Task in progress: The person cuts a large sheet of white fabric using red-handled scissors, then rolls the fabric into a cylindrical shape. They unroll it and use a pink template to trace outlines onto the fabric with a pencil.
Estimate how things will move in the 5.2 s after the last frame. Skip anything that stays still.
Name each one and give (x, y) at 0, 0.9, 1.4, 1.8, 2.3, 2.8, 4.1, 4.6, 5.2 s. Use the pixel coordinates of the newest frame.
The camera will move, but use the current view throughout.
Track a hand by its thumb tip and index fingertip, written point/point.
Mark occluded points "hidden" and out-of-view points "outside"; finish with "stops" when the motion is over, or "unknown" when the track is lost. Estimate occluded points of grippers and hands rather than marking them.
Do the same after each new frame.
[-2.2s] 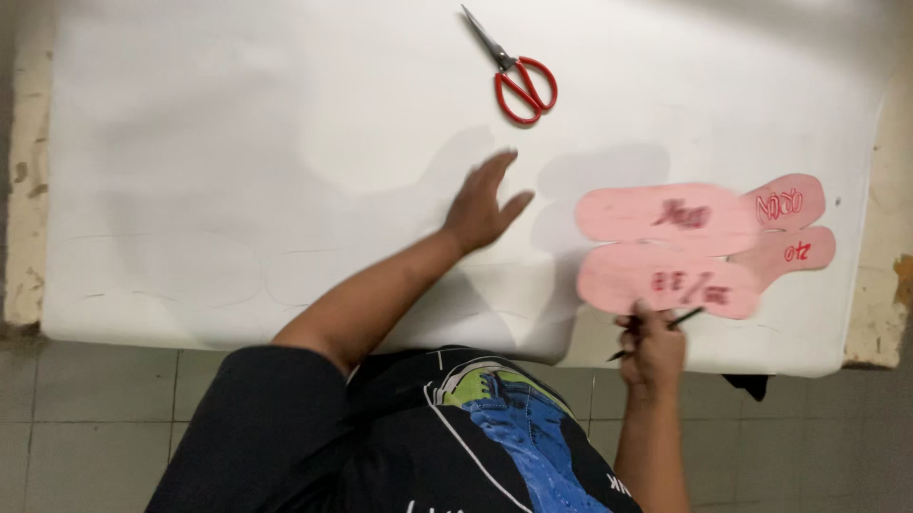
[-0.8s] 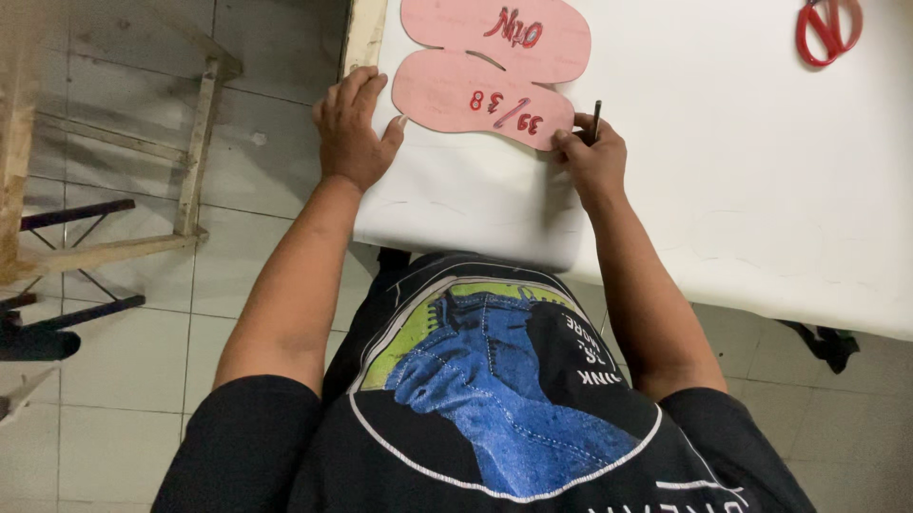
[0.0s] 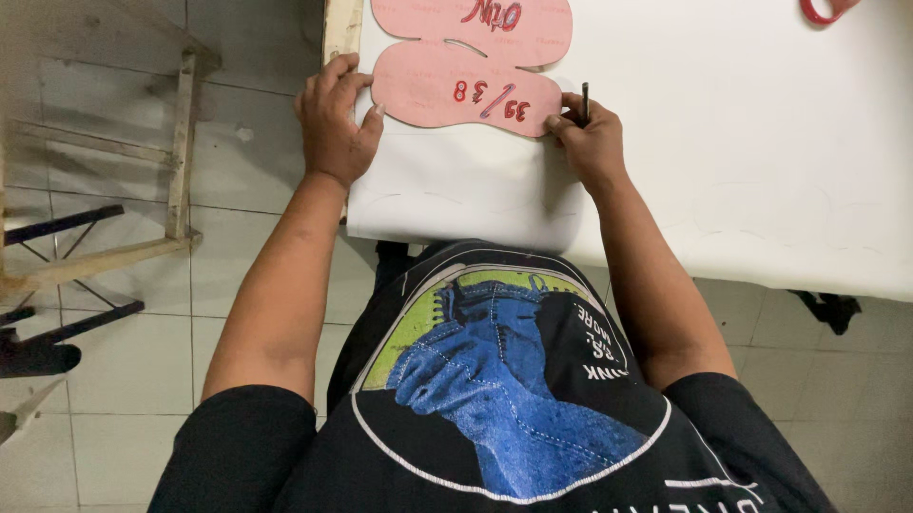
black pencil: (585, 107) (574, 116) (567, 114) (565, 112) (564, 113) (562, 108) (373, 55) outside outside
left hand: (392, 98)/(379, 61) (388, 115)/(379, 77) (389, 117)/(379, 78) (392, 112)/(383, 69) (391, 113)/(384, 76) (470, 137)/(473, 123) (520, 142)/(525, 98) (497, 156)/(501, 130) (504, 165)/(507, 111)
right hand: (549, 114)/(551, 97) (543, 122)/(556, 98) (540, 124)/(553, 109) (544, 123)/(554, 118) (542, 124)/(553, 115) (542, 119)/(561, 97) (335, 70)/(346, 63) outside outside

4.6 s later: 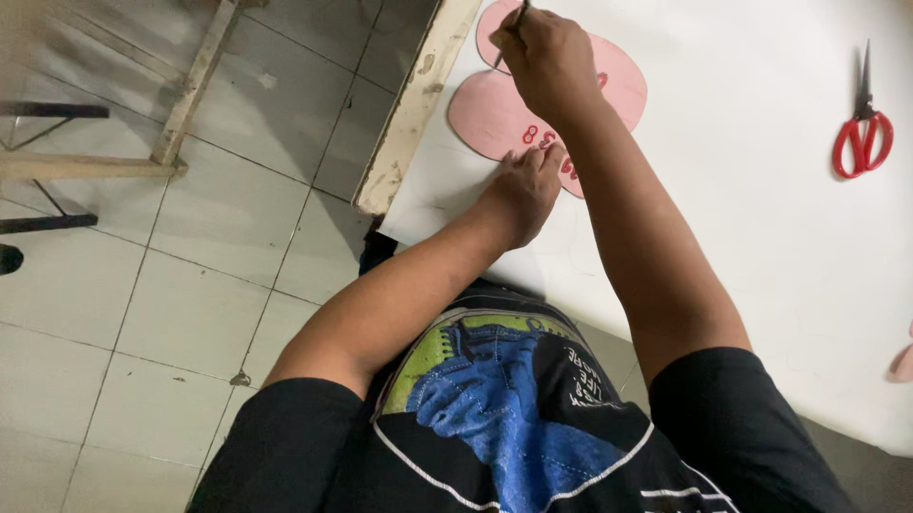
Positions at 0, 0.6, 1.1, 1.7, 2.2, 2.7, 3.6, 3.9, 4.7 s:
pink sole template marked 39/38: (545, 100) (550, 95) (550, 98) (555, 97) (559, 95) (565, 94) (593, 92) (589, 96) (719, 180)
black pencil: (515, 24) (669, 43) (627, 134) (620, 202) (551, 164) (596, 96) (700, 150) (657, 180) (787, 260)
left hand: (534, 196)/(544, 174) (536, 206)/(555, 159) (534, 217)/(553, 165) (585, 157)/(573, 149) (578, 118)/(578, 132) (547, 160)/(567, 145) (576, 164)/(588, 150) (575, 168)/(593, 143) (557, 122)/(568, 91)
right hand: (476, 13)/(494, 18) (649, 20)/(648, 33) (622, 121)/(626, 123) (604, 195)/(609, 194) (543, 158)/(543, 153) (588, 79)/(583, 75) (678, 143)/(664, 150) (627, 174)/(630, 185) (751, 256)/(766, 248)

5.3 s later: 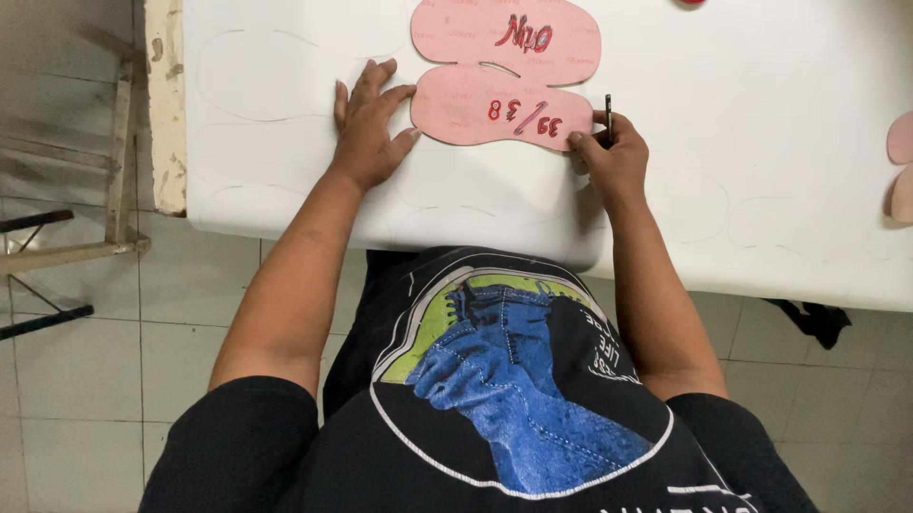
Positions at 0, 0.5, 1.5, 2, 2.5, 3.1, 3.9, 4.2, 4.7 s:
black pencil: (608, 123) (610, 121) (605, 126) (601, 128) (522, 87) (420, 107) outside outside (594, 82)
left hand: (421, 132)/(418, 89) (426, 131)/(422, 89) (428, 131)/(415, 93) (426, 135)/(437, 108) (514, 171)/(514, 132) (520, 165)/(538, 132) (502, 173)/(504, 137) (497, 178)/(506, 142) (501, 199)/(503, 146)
right hand: (574, 133)/(589, 117) (576, 135)/(591, 122) (578, 140)/(595, 138) (576, 142)/(593, 139) (507, 100)/(512, 101) (407, 118)/(421, 118) outside outside (580, 77)/(583, 81)

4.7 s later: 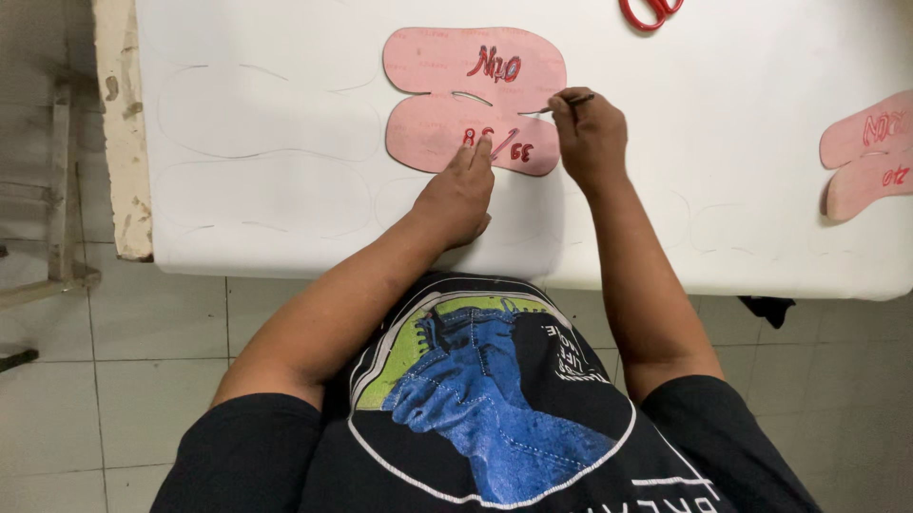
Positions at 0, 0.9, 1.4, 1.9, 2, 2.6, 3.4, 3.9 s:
pink sole template marked 39/38: (474, 100) (476, 100) (480, 96) (484, 90) (485, 90) (487, 89) (546, 119) (660, 140)
black pencil: (568, 103) (484, 165) (525, 97) (512, 83) (510, 84) (511, 84) (618, 173) (732, 209)
left hand: (482, 220)/(481, 167) (489, 99)/(503, 136) (477, 158)/(489, 146) (477, 159)/(491, 145) (479, 155)/(491, 145) (476, 164)/(489, 146) (470, 158)/(467, 118) (466, 150)/(464, 112)
right hand: (553, 98)/(556, 101) (464, 170)/(468, 164) (514, 93)/(512, 92) (499, 75)/(497, 78) (497, 77)/(496, 78) (501, 80)/(501, 80) (600, 182)/(605, 186) (701, 204)/(710, 201)

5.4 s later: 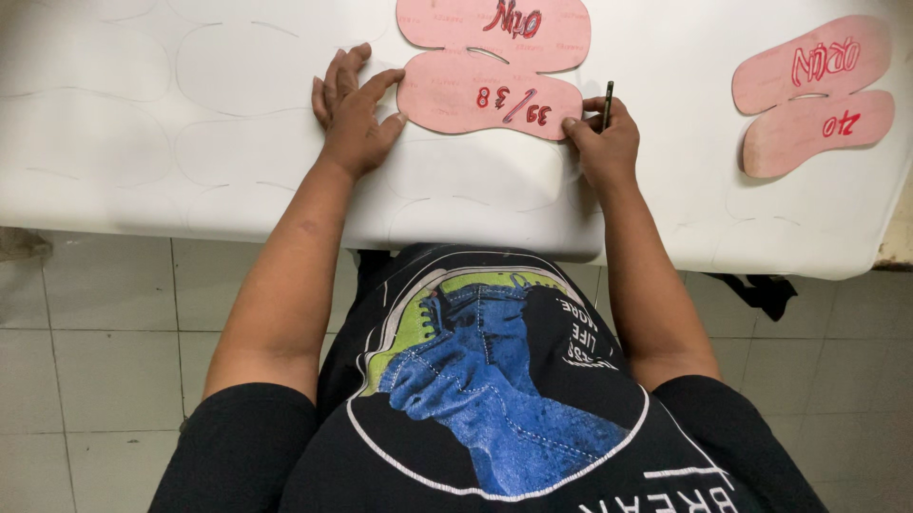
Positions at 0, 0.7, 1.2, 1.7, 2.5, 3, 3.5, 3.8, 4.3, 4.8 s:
pink sole template marked 39/38: (492, 58) (493, 57) (488, 56) (490, 60) (503, 56) (515, 60) (519, 64) (518, 66) (509, 69) (509, 71)
black pencil: (608, 108) (607, 109) (600, 108) (596, 110) (496, 72) (462, 110) (407, 60) (477, 25) outside (630, 52)
left hand: (404, 120)/(403, 79) (408, 117)/(390, 76) (404, 117)/(401, 86) (407, 120)/(404, 89) (520, 171)/(508, 110) (524, 178)/(514, 148) (516, 191)/(513, 127) (510, 181)/(512, 114) (502, 177)/(512, 125) (506, 186)/(518, 126)
right hand: (569, 121)/(582, 110) (569, 118)/(581, 111) (567, 117)/(576, 110) (568, 120)/(578, 112) (485, 85)/(488, 81) (448, 118)/(455, 116) (391, 73)/(403, 69) (453, 24)/(465, 25) outside (615, 46)/(622, 49)

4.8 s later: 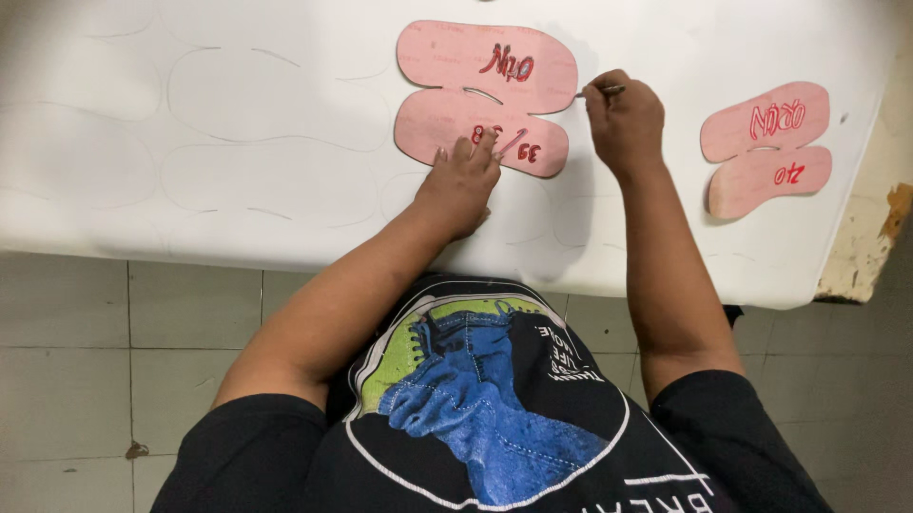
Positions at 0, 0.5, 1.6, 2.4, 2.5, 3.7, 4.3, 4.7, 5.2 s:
pink sole template marked 39/38: (484, 97) (485, 98) (487, 96) (488, 95) (489, 96) (635, 173) (635, 173) (635, 173) (644, 173)
black pencil: (602, 93) (601, 140) (520, 89) (502, 83) (559, 101) (744, 196) (732, 90) (774, 45) (675, 209)
pink sole template marked 40: (766, 150) (766, 150) (766, 150) (766, 150) (766, 150) (792, 139) (776, 25) (777, 8) (780, 53)
left hand: (481, 214)/(494, 156) (488, 205)/(494, 158) (480, 157)/(482, 140) (476, 160)/(480, 143) (476, 165)/(481, 140) (458, 149)/(450, 109) (542, 222)/(521, 169) (536, 221)/(516, 171) (535, 222)/(513, 171)
right hand: (588, 86)/(594, 88) (588, 141)/(591, 140) (514, 83)/(513, 84) (498, 78)/(497, 82) (554, 85)/(548, 99) (702, 183)/(750, 206) (693, 112)/(721, 74) (740, 59)/(751, 60) (662, 210)/(659, 206)

